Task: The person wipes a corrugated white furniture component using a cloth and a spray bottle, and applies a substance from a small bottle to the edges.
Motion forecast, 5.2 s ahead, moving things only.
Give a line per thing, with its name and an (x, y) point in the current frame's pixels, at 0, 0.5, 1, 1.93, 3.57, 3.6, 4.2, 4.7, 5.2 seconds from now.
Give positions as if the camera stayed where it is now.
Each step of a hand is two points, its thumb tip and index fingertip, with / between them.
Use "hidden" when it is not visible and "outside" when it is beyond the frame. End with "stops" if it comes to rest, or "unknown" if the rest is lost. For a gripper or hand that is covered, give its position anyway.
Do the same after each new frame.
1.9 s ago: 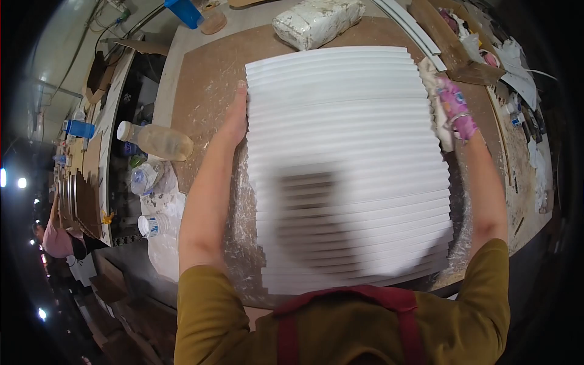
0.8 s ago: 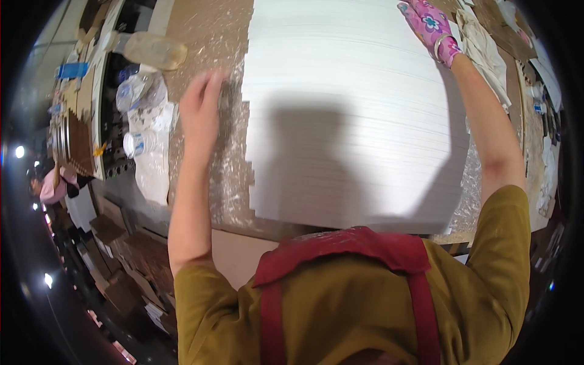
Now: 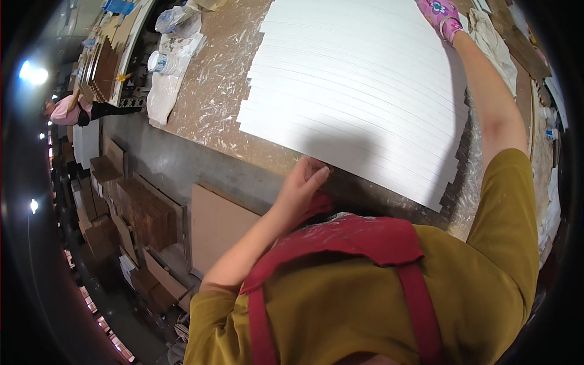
bunch of white slats: (356, 73) (356, 66) (371, 71) (376, 55) (379, 48) (379, 48) (379, 48) (377, 32) (380, 36)
left hand: (325, 173)/(328, 166) (257, 65)/(251, 73) outside outside outside outside outside outside outside
right hand: outside (457, 85)/(453, 65) (391, 185)/(397, 192) (330, 143)/(322, 133) (449, 6)/outside (448, 5)/outside outside outside (457, 23)/(463, 28)

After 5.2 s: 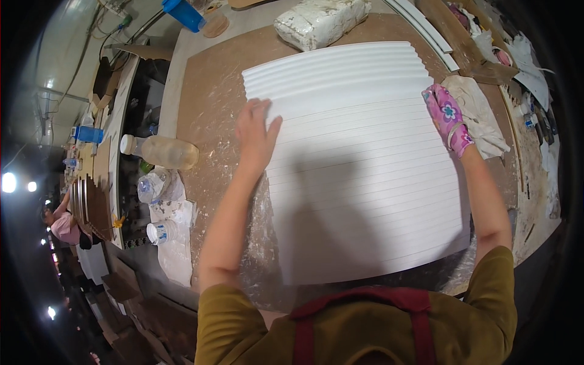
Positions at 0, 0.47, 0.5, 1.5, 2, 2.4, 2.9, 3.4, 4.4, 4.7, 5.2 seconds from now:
bunch of white slats: (358, 151) (356, 152) (357, 151) (361, 163) (367, 174) stops
off-white cloth: (478, 114) (478, 114) (478, 114) (478, 114) (478, 114) (478, 114) (457, 77) (450, 209) (498, 238) (417, 225) (369, 224)
left hand: (276, 120)/(267, 106) (261, 113)/(239, 101) (260, 113)/(236, 101) (275, 158)/(256, 149) (280, 264)/(251, 232) (294, 273)/(283, 252) (298, 275)/(285, 251) (312, 274)/(300, 252) (317, 274)/(298, 246) (304, 272)/(287, 245) (306, 272)/(286, 243)
right hand: (425, 95)/(430, 94) (444, 81)/(432, 73) (452, 81)/(431, 74) (444, 124)/(451, 113) (520, 195)/(525, 187) (508, 197)/(521, 183) (475, 100)/(474, 88) (419, 266)/(425, 243) (501, 243)/(507, 227) (396, 268)/(400, 248) (342, 278)/(331, 267)

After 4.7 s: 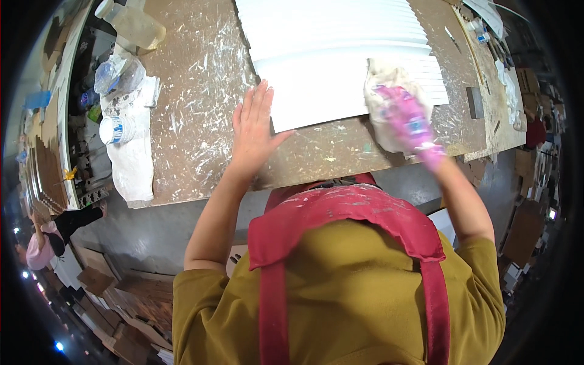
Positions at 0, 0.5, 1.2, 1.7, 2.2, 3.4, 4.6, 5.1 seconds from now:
off-white cloth: (391, 91) (339, 87) (380, 83) (367, 83) (463, 123) (397, 108) (360, 125) (331, 129)
clear plastic bottle with white cap: (134, 26) (134, 26) (134, 26) (134, 26) (134, 26) (138, 16) (257, 81) (252, 96)
left hand: (289, 132)/(269, 89) (290, 132)/(268, 87) (286, 133)/(263, 89) (284, 132)/(270, 93) (280, 131)/(268, 91) (146, 10)/(117, 20) (263, 99)/(303, 71) (247, 112)/(274, 76)
right hand: (388, 107)/(387, 85) (335, 125)/(321, 110) (373, 111)/(365, 99) (352, 120)/(346, 102) (474, 113)/(468, 106) (406, 120)/(393, 101) (378, 107)/(350, 96) (351, 100)/(317, 98)

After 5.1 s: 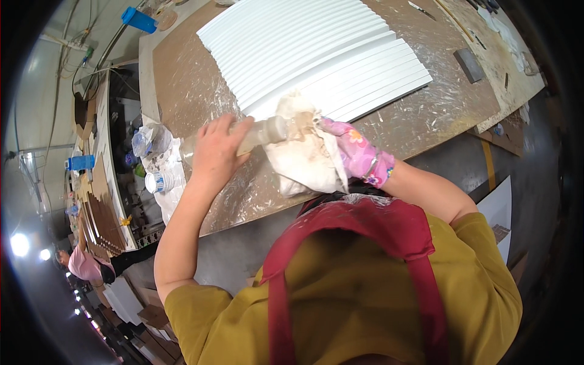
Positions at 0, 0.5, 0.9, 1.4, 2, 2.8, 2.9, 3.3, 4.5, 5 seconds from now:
bunch of white slats: (306, 53) (306, 53) (306, 53) (306, 53) (306, 53) (306, 53) (306, 53) (306, 53) (311, 66) (316, 68)
off-white cloth: (305, 148) (388, 109) (440, 99) (374, 87) (338, 113) (373, 100) (304, 139) (381, 89) (450, 51) (450, 51)
clear plastic bottle with white cap: (235, 141) (160, 88) (165, 91) stops
left hand: (243, 152)/(250, 120) (165, 75)/(143, 73) (172, 89)/(147, 94) (289, 158)/(262, 138) (288, 158)/(254, 135) (287, 161)/(258, 136) (286, 160)/(256, 137) (286, 159)/(256, 136) (262, 146)/(245, 141) (252, 159)/(237, 150)
right hand: (319, 117)/(291, 126) (410, 92)/(376, 87) (452, 93)/(442, 81) (347, 103)/(338, 104) (326, 128)/(314, 129) (358, 115)/(347, 107) (306, 153)/(281, 147) (374, 103)/(360, 94) (406, 63)/(409, 53) (425, 60)/(428, 52)

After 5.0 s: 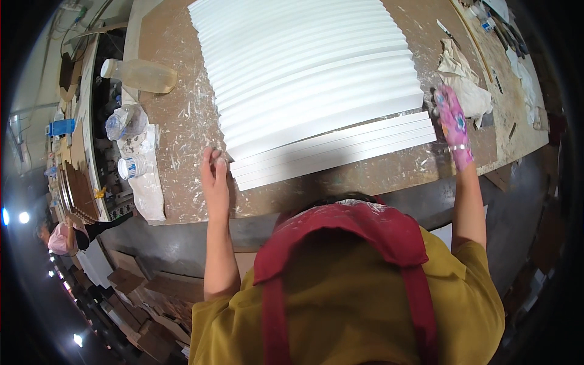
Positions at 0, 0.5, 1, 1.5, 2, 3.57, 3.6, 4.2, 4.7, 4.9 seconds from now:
bunch of white slats: (310, 73) (309, 78) (309, 80) (309, 76) (307, 64) (306, 59) stops
left hand: (225, 162)/(211, 148) (249, 177)/(226, 164) (245, 168)/(225, 158) (219, 153)/(208, 144) (220, 97)/(210, 95) (240, 4)/outside (243, 4)/outside outside (247, 2)/outside (257, 15)/outside
right hand: (436, 92)/(441, 81) (421, 127)/(430, 114) (418, 117)/(427, 104) (426, 108)/(434, 88) (396, 49)/(410, 45) outside outside outside outside (296, 4)/outside

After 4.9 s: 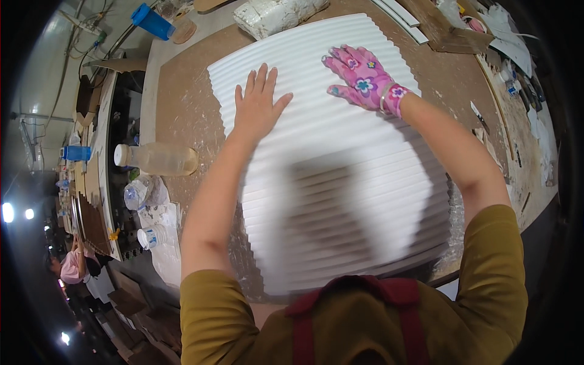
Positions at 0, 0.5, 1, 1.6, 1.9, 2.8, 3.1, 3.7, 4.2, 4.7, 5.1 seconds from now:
bunch of white slats: (333, 144) (333, 141) (332, 143) (332, 149) (340, 165) stops
off-white cloth: (485, 146) (485, 146) (485, 146) (485, 146) (485, 146) (485, 146) (485, 146) (474, 130) (485, 147) (476, 161) (468, 200)
left hand: (289, 97)/(273, 70) (273, 73)/(254, 53) (274, 51)/(250, 41) (263, 73)/(243, 57) (280, 118)/(260, 91) (262, 193)/(241, 165) (281, 189)/(263, 160) (315, 172)/(295, 139) (319, 186)/(298, 153) (337, 277)/(340, 237) (336, 276)/(339, 238)
right hand: (333, 88)/(329, 58) (337, 80)/(336, 47) (325, 44)/(334, 22) (331, 82)/(330, 54) (470, 119)/(478, 89) (438, 159)/(452, 128) (421, 139)/(429, 110) (481, 160)/(491, 143) (481, 160)/(481, 147) (489, 178)/(483, 160) (479, 224)/(475, 210)

